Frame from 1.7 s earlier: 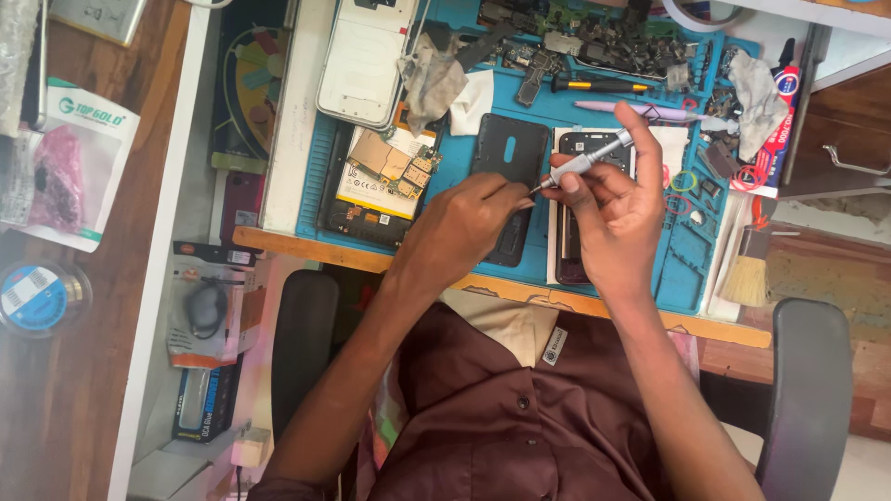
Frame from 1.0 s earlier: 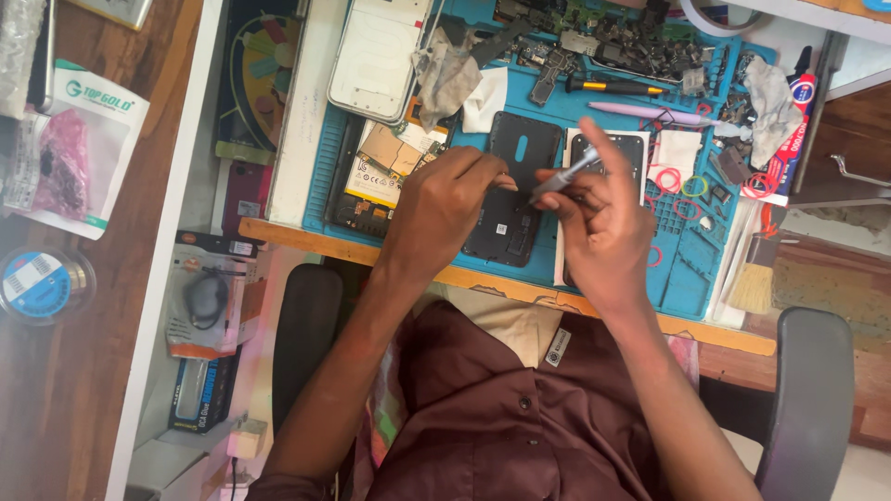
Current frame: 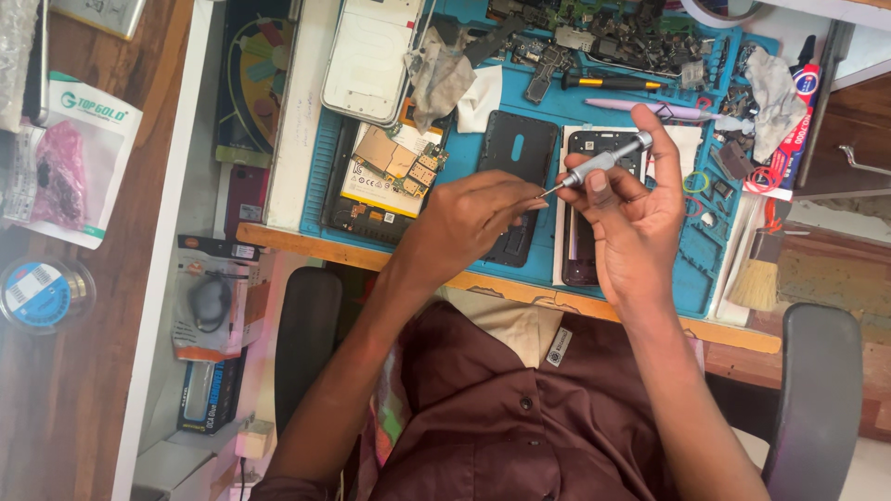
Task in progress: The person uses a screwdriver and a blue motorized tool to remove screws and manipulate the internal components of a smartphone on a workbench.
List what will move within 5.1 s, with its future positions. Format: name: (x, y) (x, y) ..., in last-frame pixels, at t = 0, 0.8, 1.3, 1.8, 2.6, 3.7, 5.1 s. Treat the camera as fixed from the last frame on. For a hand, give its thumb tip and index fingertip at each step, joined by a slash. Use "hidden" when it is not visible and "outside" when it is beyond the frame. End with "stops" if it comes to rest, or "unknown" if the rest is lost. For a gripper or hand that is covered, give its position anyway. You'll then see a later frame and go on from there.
silver-blue precision screwdriver: (601, 163) (612, 170) (645, 188) (630, 225) (628, 241) (593, 297) (598, 293)
left hand: (529, 209)/(539, 188) (513, 211)/(531, 193) (506, 212)/(531, 198) (503, 218)/(529, 207) (507, 218)/(531, 210) (521, 260)/(541, 257) (498, 310)/(527, 290)
right hand: (592, 176)/(640, 114) (586, 184)/(665, 123) (628, 203)/(698, 133) (614, 242)/(667, 172) (622, 256)/(667, 189) (597, 299)/(593, 289) (601, 305)/(579, 304)

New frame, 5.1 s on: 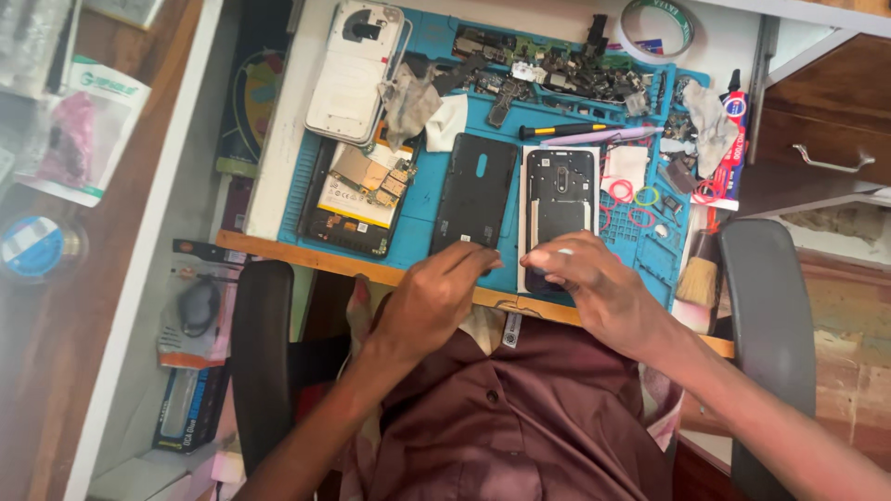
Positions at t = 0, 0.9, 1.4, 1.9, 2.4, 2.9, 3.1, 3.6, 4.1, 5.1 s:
silver-blue precision screwdriver: (560, 255) (555, 263) (547, 263) (549, 263) (551, 262) (606, 225) (607, 223) (606, 223) (613, 219) (602, 240)
left hand: (471, 279)/(496, 255) (511, 246)/(524, 239) (499, 234)/(520, 229) (514, 237)/(519, 235) (515, 244)/(522, 242) (533, 261)/(538, 250) (534, 260)/(537, 247) (536, 264)/(541, 251) (526, 253)/(538, 243) (518, 237)/(528, 231)
right hand: (567, 276)/(540, 256) (581, 264)/(544, 247) (573, 271)/(541, 256) (569, 282)/(530, 258) (550, 275)/(546, 237) (590, 234)/(658, 168) (591, 239)/(656, 170) (585, 238)/(651, 169) (597, 232)/(668, 164) (587, 248)/(632, 192)

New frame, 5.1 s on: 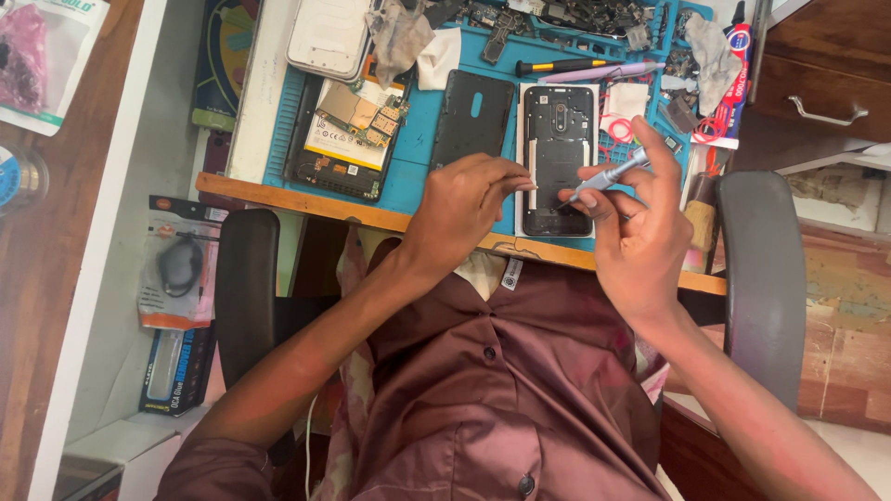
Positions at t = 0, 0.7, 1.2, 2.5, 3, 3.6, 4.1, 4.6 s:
silver-blue precision screwdriver: (606, 178) (597, 183) (595, 184) (565, 209) (577, 196) stops
left hand: (516, 180)/(527, 174) (507, 186)/(520, 180) (526, 194)/(523, 189) (511, 170)/(512, 167) (527, 189)/(517, 181) (512, 181)/(504, 169) (528, 201)/(516, 192) (519, 204)/(520, 197)
right hand: (589, 189)/(639, 122) (588, 194)/(626, 128) (591, 196)/(622, 131) (582, 210)/(555, 190) (586, 206)/(578, 176) (566, 214)/(580, 154) (593, 204)/(572, 170) (598, 205)/(576, 162)

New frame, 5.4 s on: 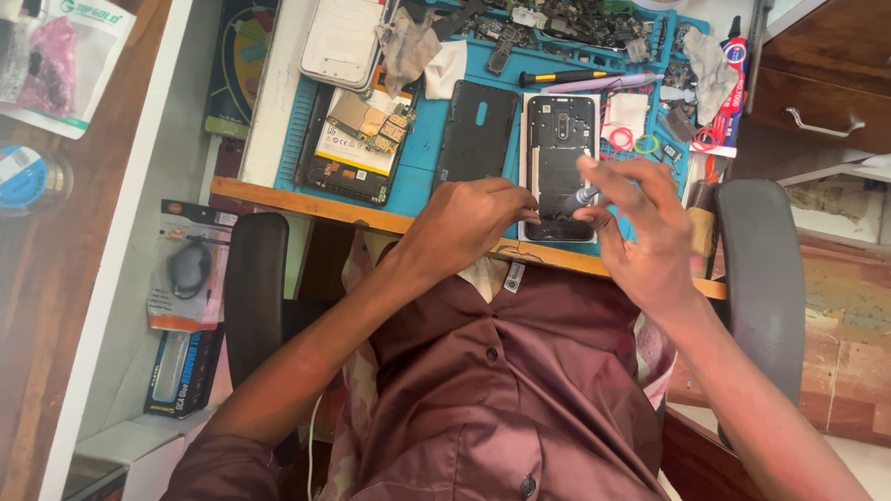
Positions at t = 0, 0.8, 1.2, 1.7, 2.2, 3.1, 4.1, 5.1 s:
silver-blue precision screwdriver: (579, 198) (593, 179) (603, 176) (625, 174) (621, 175) (621, 176) (587, 203) (597, 198)
left hand: (524, 211)/(529, 204) (526, 216)/(534, 206) (524, 216)/(529, 211) (517, 219)/(528, 212) (517, 221)/(526, 218) (528, 238)/(531, 223) (525, 229)/(533, 214) (539, 235)/(521, 223)
right hand: (608, 207)/(588, 164) (574, 193)/(629, 122) (587, 187)/(645, 119) (601, 177)/(647, 124) (592, 183)/(644, 120) (594, 184)/(648, 120) (600, 212)/(583, 181) (581, 214)/(597, 168)

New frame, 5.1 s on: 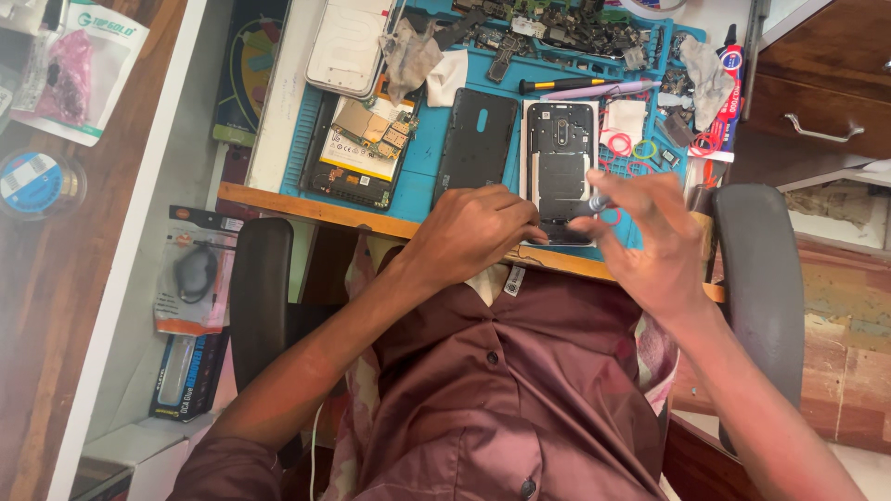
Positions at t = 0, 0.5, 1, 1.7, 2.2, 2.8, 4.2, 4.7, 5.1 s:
left hand: (540, 237)/(523, 226) (524, 230)/(526, 224) (531, 231)/(519, 223) (537, 233)/(528, 223) (547, 232)/(529, 225) (546, 234)/(525, 229) (549, 242)/(527, 231) (518, 206)/(520, 205) (523, 207)/(514, 203)
right hand: (582, 216)/(597, 171) (612, 220)/(585, 186) (607, 214)/(588, 174) (604, 218)/(587, 188) (603, 207)/(591, 175) (598, 207)/(604, 157) (586, 202)/(639, 133) (588, 199)/(637, 133) (579, 205)/(618, 139)

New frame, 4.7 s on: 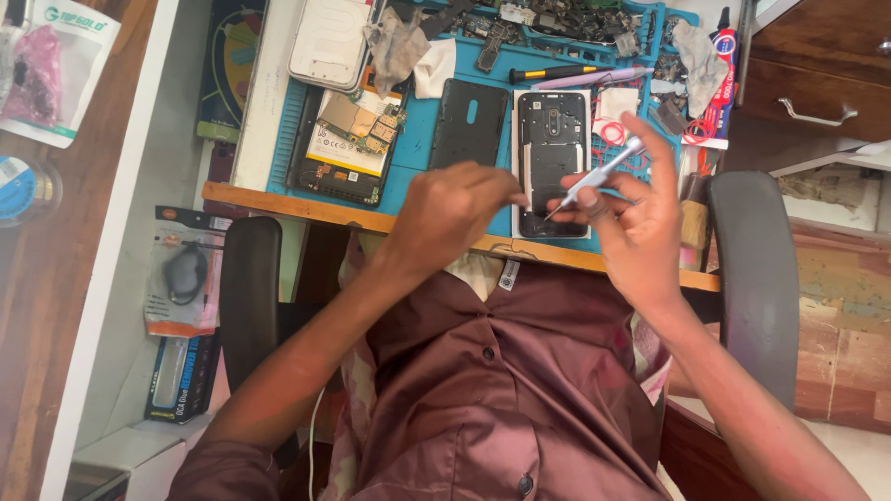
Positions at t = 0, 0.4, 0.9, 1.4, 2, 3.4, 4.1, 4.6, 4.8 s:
silver-blue precision screwdriver: (596, 177) (581, 183) (638, 171) (638, 173) (631, 180) (602, 201) stops
left hand: (508, 198)/(510, 198) (513, 200)/(504, 195) (510, 222)/(515, 221) (503, 224)/(515, 220) (504, 222)/(514, 217) (504, 217)/(511, 212) stops
right hand: (579, 190)/(628, 120) (571, 196)/(609, 128) (624, 179)/(673, 118) (626, 183)/(673, 120) (630, 196)/(660, 127) (616, 210)/(606, 178) (606, 211)/(617, 166) (604, 211)/(604, 173) (603, 213)/(609, 167)

